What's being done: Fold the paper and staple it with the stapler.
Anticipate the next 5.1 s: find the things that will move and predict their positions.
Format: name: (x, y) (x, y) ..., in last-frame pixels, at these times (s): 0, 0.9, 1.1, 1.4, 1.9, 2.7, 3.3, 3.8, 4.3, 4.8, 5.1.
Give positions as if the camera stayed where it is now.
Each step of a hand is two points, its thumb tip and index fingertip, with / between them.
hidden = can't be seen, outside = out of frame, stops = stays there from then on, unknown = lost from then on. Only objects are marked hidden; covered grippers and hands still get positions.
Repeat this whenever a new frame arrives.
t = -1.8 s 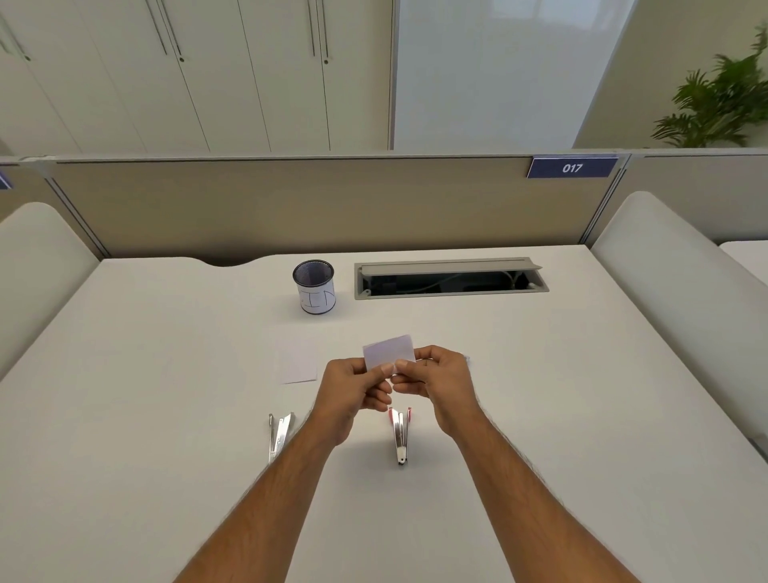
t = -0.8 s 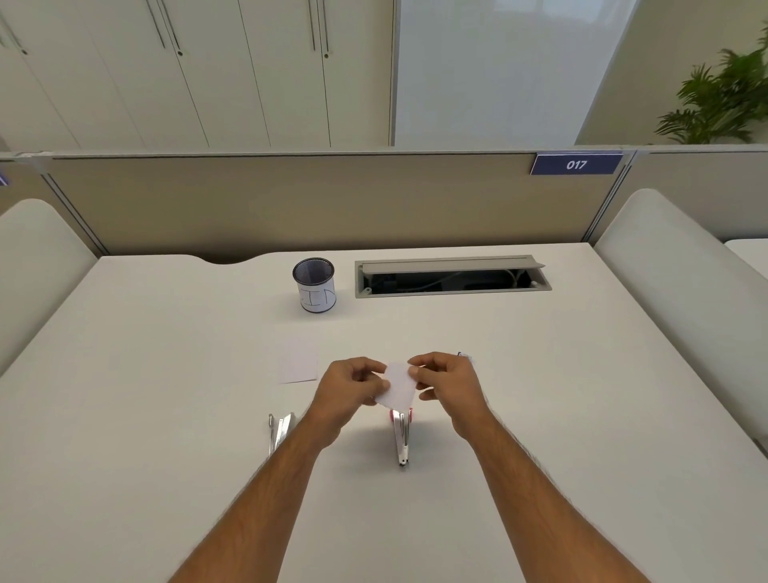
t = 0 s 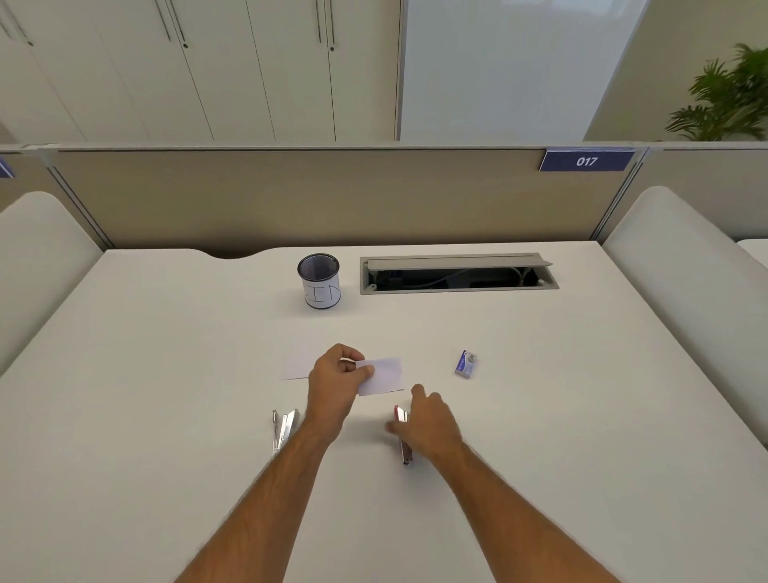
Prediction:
folded white paper: (380, 376) (378, 368) (382, 369) (385, 371) (389, 376) (372, 364) (363, 364) (374, 364) (388, 359) (394, 363) (380, 346)
pink-tipped metal stapler: (403, 434) (395, 394) (399, 390) (403, 391) (405, 397) (411, 411) (404, 429) (408, 434) stops
left hand: (367, 370)/(363, 363) (365, 370)/(357, 373) (372, 373)/(366, 371) (376, 374)/(375, 372) (392, 365)/(387, 386) (365, 374)/(359, 377) (353, 368)/(348, 376) (374, 367)/(370, 364) (376, 369)/(377, 362) (383, 375)/(385, 367) (367, 352)/(367, 343)
right hand: (389, 421)/(414, 403) (388, 385)/(379, 388) (390, 380)/(386, 393) (397, 378)/(390, 391) (396, 384)/(394, 400) (410, 402)/(418, 413) (401, 417)/(413, 429) (411, 350)/(402, 383) (399, 365)/(399, 366) (400, 358)/(406, 350) (396, 344)/(391, 347)

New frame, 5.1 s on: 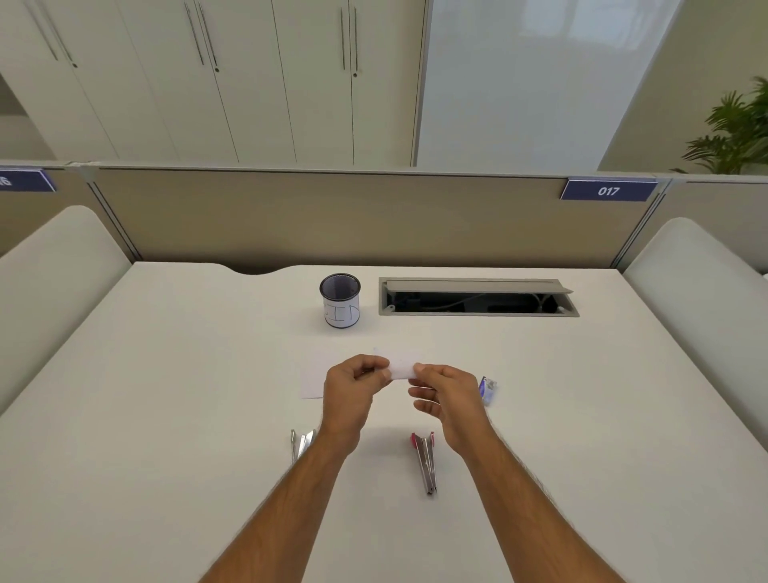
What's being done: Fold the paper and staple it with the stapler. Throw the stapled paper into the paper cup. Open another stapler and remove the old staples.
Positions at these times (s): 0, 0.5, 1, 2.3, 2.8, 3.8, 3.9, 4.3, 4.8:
folded white paper: (402, 370) (371, 314) (339, 281) (342, 294) stops
grey metal stapler: (300, 446) (300, 446) (300, 446) (300, 446) (300, 446) (311, 423) (314, 420) (335, 411) (357, 406)
left hand: (389, 376)/(390, 367) (347, 329)/(350, 326) (318, 302)/(320, 299) (316, 339)/(320, 336) (315, 417)/(280, 408) (318, 429)/(297, 434) (328, 421)/(304, 428) (344, 411)/(343, 415) (354, 407)/(364, 397)
right hand: (418, 368)/(413, 371) (393, 316)/(390, 318) (355, 277)/(352, 283) (352, 312)/(351, 311) (351, 374)/(348, 373) (327, 416)/(331, 420) (329, 412)/(331, 414) (343, 395)/(347, 406) (365, 401)/(356, 396)

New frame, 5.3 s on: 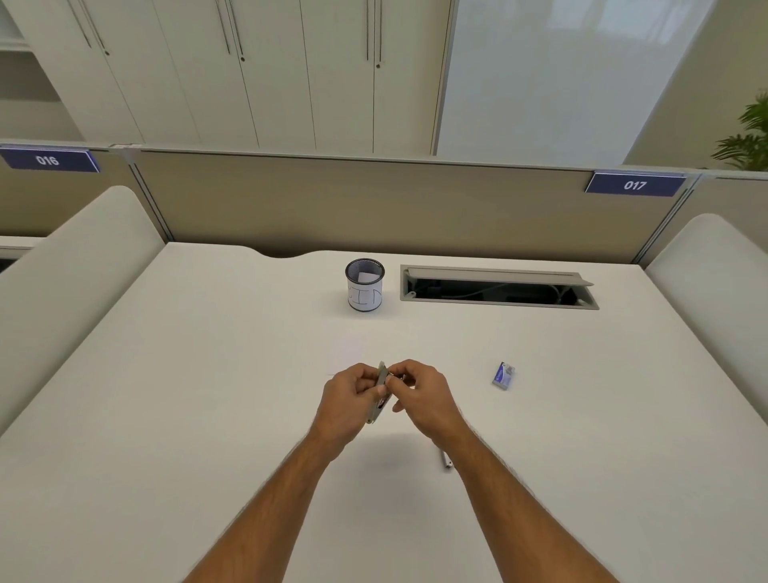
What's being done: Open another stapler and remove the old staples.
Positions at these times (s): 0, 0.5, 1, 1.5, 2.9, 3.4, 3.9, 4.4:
grey metal stapler: (379, 392) (381, 386) (367, 370) (383, 385) (394, 380) (398, 376) (398, 379) (392, 381)
left hand: (383, 386)/(385, 379) (376, 370)/(370, 366) (340, 356)/(337, 348) (377, 392)/(373, 391) (402, 380)/(411, 375) (399, 378)/(393, 380) (395, 383)/(395, 369) (397, 386)/(394, 396)
right hand: (393, 381)/(386, 380) (409, 372)/(404, 361) (413, 375)/(412, 364) (428, 365)/(423, 354) (414, 369)/(407, 355) (413, 370)/(405, 358) (425, 367)/(418, 354) (421, 357)/(411, 344)

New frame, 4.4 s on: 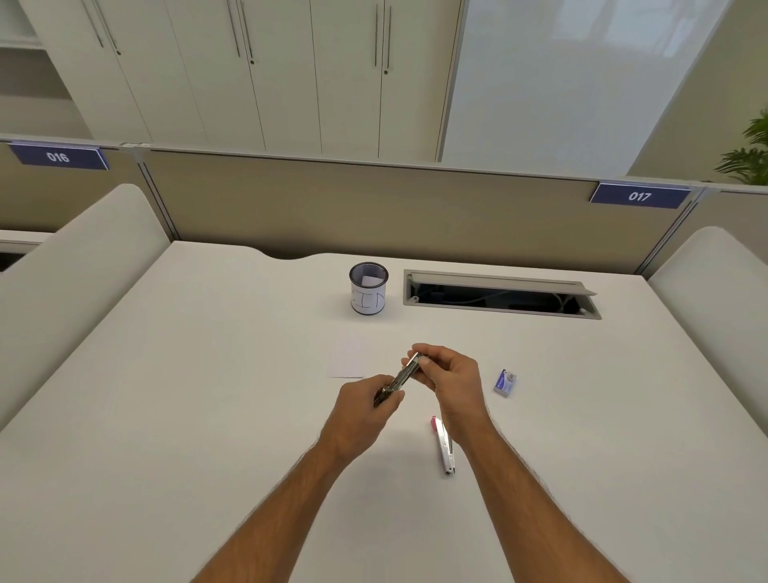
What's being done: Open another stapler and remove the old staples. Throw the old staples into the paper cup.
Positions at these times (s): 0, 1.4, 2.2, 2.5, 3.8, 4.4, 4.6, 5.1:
grey metal stapler: (394, 385) (385, 379) (384, 379) (379, 376) (331, 417) stops
old staples: hidden hidden hidden (395, 368) (379, 374) (375, 349) (375, 334) (370, 283)
left hand: (399, 390)/(396, 400) (384, 384)/(384, 400) (383, 385)/(378, 403) (379, 382)/(375, 399) (334, 421)/(331, 420) (345, 365)/(343, 362) (343, 338)/(344, 337) (348, 295)/(347, 296)
right hand: (424, 362)/(414, 349) (398, 363)/(398, 361) (397, 367)/(394, 371) (399, 363)/(396, 369) (382, 375)/(378, 378) (377, 349)/(374, 353) (378, 333)/(374, 338) (374, 281)/(370, 284)

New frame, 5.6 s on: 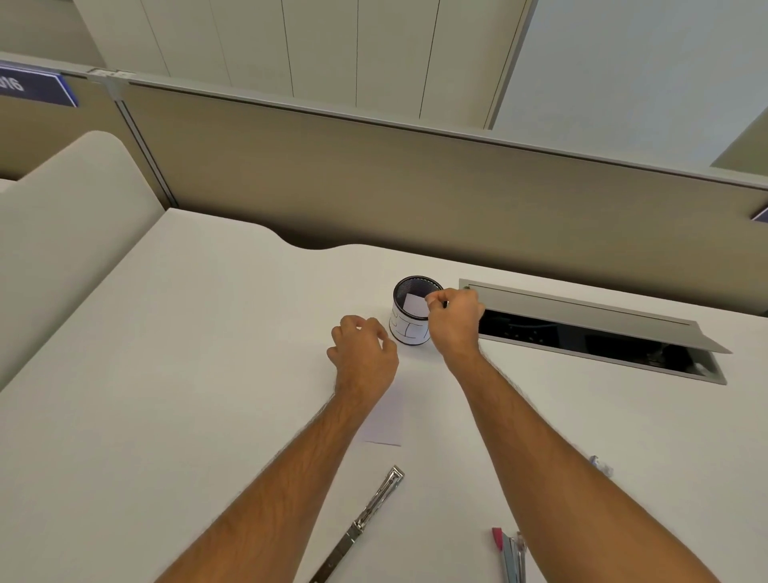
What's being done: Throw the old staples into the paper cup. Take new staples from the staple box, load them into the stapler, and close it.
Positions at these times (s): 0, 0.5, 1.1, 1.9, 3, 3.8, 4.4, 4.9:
small blue staple box: (600, 466) (600, 466) (600, 466) (590, 474) (539, 482) (544, 502) (556, 516) (556, 527)
left hand: (381, 335)/(382, 335) (370, 373)/(369, 369) (448, 441)/(446, 434) (580, 479)/(565, 467) (535, 482)/(519, 472) (540, 492)/(526, 475) (547, 497)/(534, 481) (550, 512)/(532, 492)
right hand: (438, 295)/(425, 301) (438, 330)/(430, 332) (516, 440)/(508, 438) (578, 491)/(594, 462) (554, 522)/(549, 484) (578, 532)/(577, 543) (604, 560)/(585, 546) (592, 546)/(587, 538)

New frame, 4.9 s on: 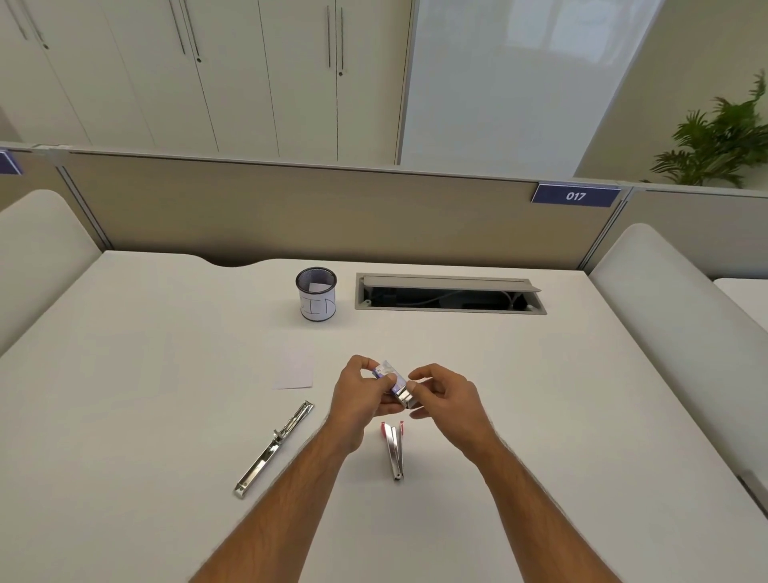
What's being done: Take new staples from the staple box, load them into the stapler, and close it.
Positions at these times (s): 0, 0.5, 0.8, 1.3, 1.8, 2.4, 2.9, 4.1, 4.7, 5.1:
small blue staple box: (395, 383) (398, 385) (395, 384) (394, 388) (396, 388) (395, 380) (403, 374) (462, 369) stops
strip of new staples: hidden hidden hidden hidden hidden hidden hidden (416, 365) (424, 369) (399, 379)
left hand: (393, 378)/(383, 371) (395, 379)/(385, 374) (393, 380)/(383, 374) (395, 384)/(387, 375) (393, 381)/(385, 373) (392, 374)/(391, 365) (403, 374)/(405, 363) (415, 366)/(423, 365) (425, 372)/(428, 367) (391, 380)/(399, 383)
right hand: (410, 382)/(409, 381) (415, 383)/(416, 383) (418, 395)/(410, 392) (418, 400)/(407, 402) (429, 381)/(424, 381) (415, 401)/(413, 392) (408, 383)/(417, 382) (456, 385)/(458, 367) (450, 348)/(438, 362) (406, 367)/(394, 375)

